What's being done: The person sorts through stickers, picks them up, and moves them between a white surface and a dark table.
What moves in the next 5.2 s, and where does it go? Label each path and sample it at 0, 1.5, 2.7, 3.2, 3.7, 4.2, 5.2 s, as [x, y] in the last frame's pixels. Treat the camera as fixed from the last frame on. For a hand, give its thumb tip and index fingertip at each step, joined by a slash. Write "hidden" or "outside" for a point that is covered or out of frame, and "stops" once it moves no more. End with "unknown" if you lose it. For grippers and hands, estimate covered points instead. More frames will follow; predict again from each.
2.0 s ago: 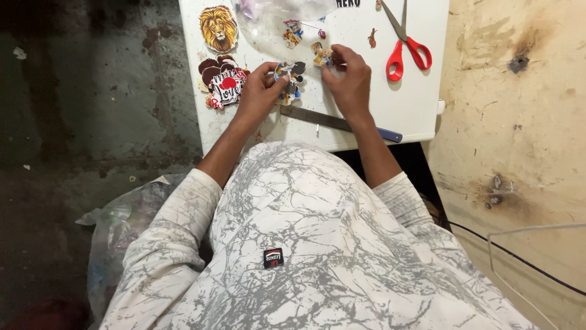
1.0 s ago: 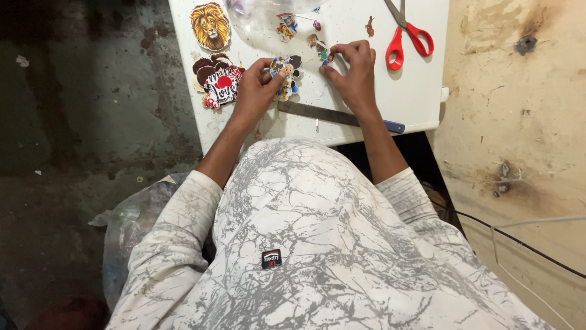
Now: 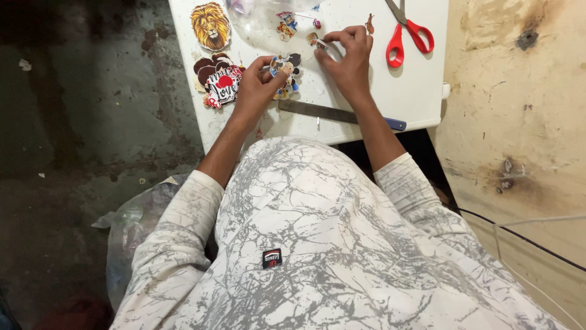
teal cartoon character sticker: [320, 45] [296, 71] [289, 69] hidden hidden hidden hidden
small dark red cartoon sticker: hidden hidden [312, 88] [299, 75] [290, 71] [288, 68] hidden
small round brown sticker: [312, 39] [312, 39] [312, 39] [312, 39] [312, 39] [313, 44] [282, 66]
right hand: [318, 54]/[327, 44] [303, 65]/[305, 64] [316, 85]/[317, 85] [308, 72]/[308, 71] [305, 51]/[315, 36] [312, 50]/[314, 45] [286, 78]/[284, 68]

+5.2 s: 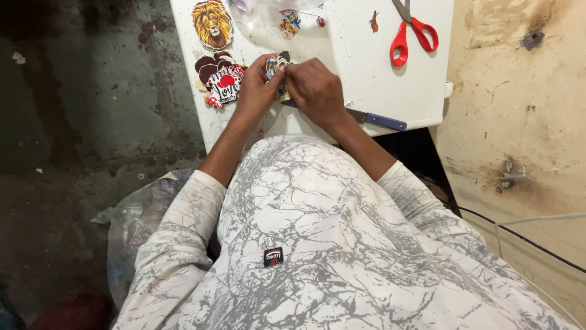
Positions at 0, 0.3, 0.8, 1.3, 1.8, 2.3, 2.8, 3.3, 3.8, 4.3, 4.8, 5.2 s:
orange, red and blue cartoon sticker: [289, 27] [289, 27] [291, 29] [293, 32] [311, 31] [291, 73] [288, 70] [292, 73] hidden hidden hidden hidden
pink and black cartoon figure sticker: hidden hidden hidden hidden [302, 23] [302, 23] [302, 23] [302, 23] [306, 34] [288, 72] [285, 72] hidden
right hand: [288, 78]/[287, 69] [305, 40]/[304, 28] [292, 43]/[287, 20] [295, 40]/[295, 25] [316, 37]/[315, 27] [296, 89]/[298, 79] [295, 87]/[292, 74] [305, 37]/[316, 13] [314, 38]/[316, 34] [296, 71]/[300, 69] [371, 29]/[381, 26] [366, 28]/[369, 32]

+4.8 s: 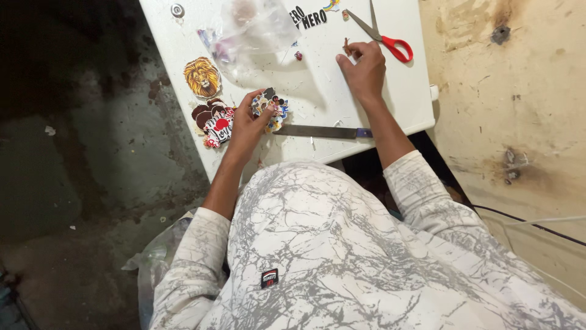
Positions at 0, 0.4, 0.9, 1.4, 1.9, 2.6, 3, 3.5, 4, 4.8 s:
small brown animal sticker: [346, 47] [340, 51] [272, 104] [275, 107] hidden hidden hidden hidden hidden hidden
small red and pink sticker: [299, 56] [299, 56] [299, 56] [299, 56] [299, 59] [312, 75] [307, 93] [281, 106] [275, 103] hidden
right hand: [343, 54]/[352, 50] [338, 55]/[341, 58] [276, 112]/[275, 106] [300, 78]/[300, 71] [297, 63]/[300, 59] [313, 77]/[313, 74] [312, 96]/[309, 91] [287, 109]/[286, 104] [277, 110]/[281, 103] [289, 50]/[295, 50]

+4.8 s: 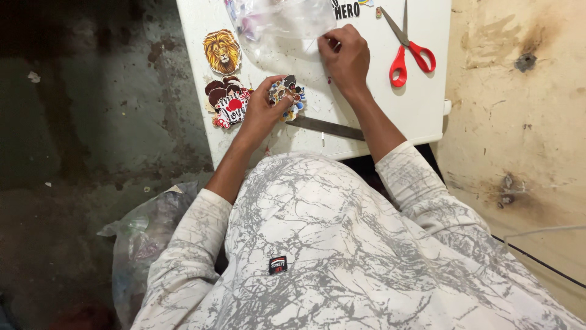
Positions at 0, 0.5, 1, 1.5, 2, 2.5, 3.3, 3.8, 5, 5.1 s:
tiny pink sticker: [329, 80] [329, 80] [329, 80] [329, 80] [329, 80] [329, 80] [330, 80] [331, 80] [297, 95] hidden
tiny light blue sticker: [322, 38] [298, 88] hidden hidden hidden hidden hidden hidden hidden hidden
tiny orange sticker: [378, 13] [378, 13] [378, 13] [380, 12] [352, 63] [357, 68] [299, 91] hidden hidden hidden
right hand: [319, 40]/[325, 41] [299, 98]/[302, 94] [355, 47]/[357, 45] [380, 14]/[382, 12] [359, 70]/[357, 63] [353, 71]/[358, 68] [309, 94]/[307, 92] [330, 86]/[336, 81] [301, 102]/[298, 93] [313, 87]/[312, 77]

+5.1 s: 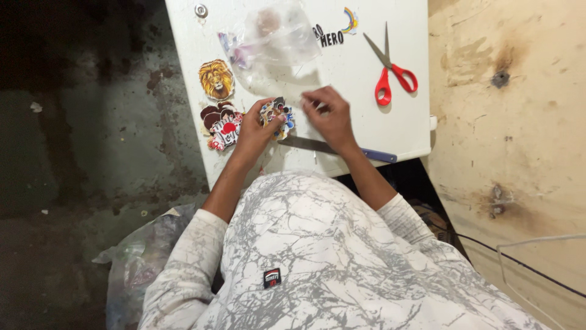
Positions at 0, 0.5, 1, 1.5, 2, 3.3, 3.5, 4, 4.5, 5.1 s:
rainbow sticker: [352, 20] [350, 17] [354, 24] [280, 122] [280, 116] [274, 112] stops
clear plastic bag with stickers: [272, 41] [272, 41] [272, 41] [272, 41] [272, 43] outside stops
black MY HERO sticker: [328, 39] [328, 39] [328, 39] [328, 39] [328, 39] [328, 39] [327, 45] [326, 57] stops
black MY HERO sticker: [316, 32] [316, 32] [316, 32] [316, 32] [316, 32] [297, 28] [297, 44] [324, 47] stops
left hand: [283, 116]/[279, 100] [282, 117]/[278, 100] [278, 116]/[276, 99] [273, 105]/[279, 102] [282, 116]/[279, 103] stops
right hand: [302, 108]/[300, 99] [344, 31]/[359, 17] [360, 30]/[364, 30] [290, 117]/[290, 112] [302, 65]/[311, 51] [288, 38]/[296, 13] [292, 39]/[298, 25] [320, 32]/[324, 25] [340, 43]/[336, 35] [331, 72]/[331, 50]

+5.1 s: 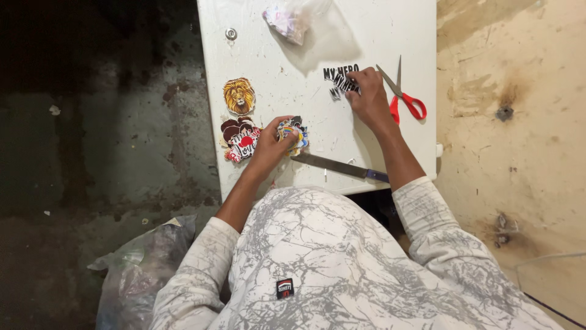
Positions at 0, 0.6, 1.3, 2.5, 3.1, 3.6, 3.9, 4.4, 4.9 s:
bunch of colourful cartoon stickers: [292, 135] [293, 136] [293, 136] [292, 136] [272, 129] [170, 144] [210, 145] [288, 141] [269, 103]
black MY HERO sticker: [344, 84] [344, 90] [339, 91] [340, 83] [324, 106] [244, 144] stops
black MY HERO sticker: [341, 72] [341, 72] [341, 72] [337, 79] [327, 100] [245, 138] [248, 135] [248, 135] hidden
left hand: [297, 132]/[295, 119] [297, 134]/[296, 121] [297, 133]/[296, 121] [296, 132]/[295, 120] [276, 130]/[270, 111] [168, 139]/[152, 130] [212, 138]/[201, 127] [292, 136]/[288, 127] [274, 103]/[265, 88]
right hand: [346, 96]/[347, 76] [349, 97]/[350, 90] [344, 100]/[346, 90] [347, 90]/[348, 81] [329, 113]/[336, 105] [256, 146]/[258, 142] [296, 126]/[295, 125] [299, 144]/[291, 139] [336, 128]/[334, 123]

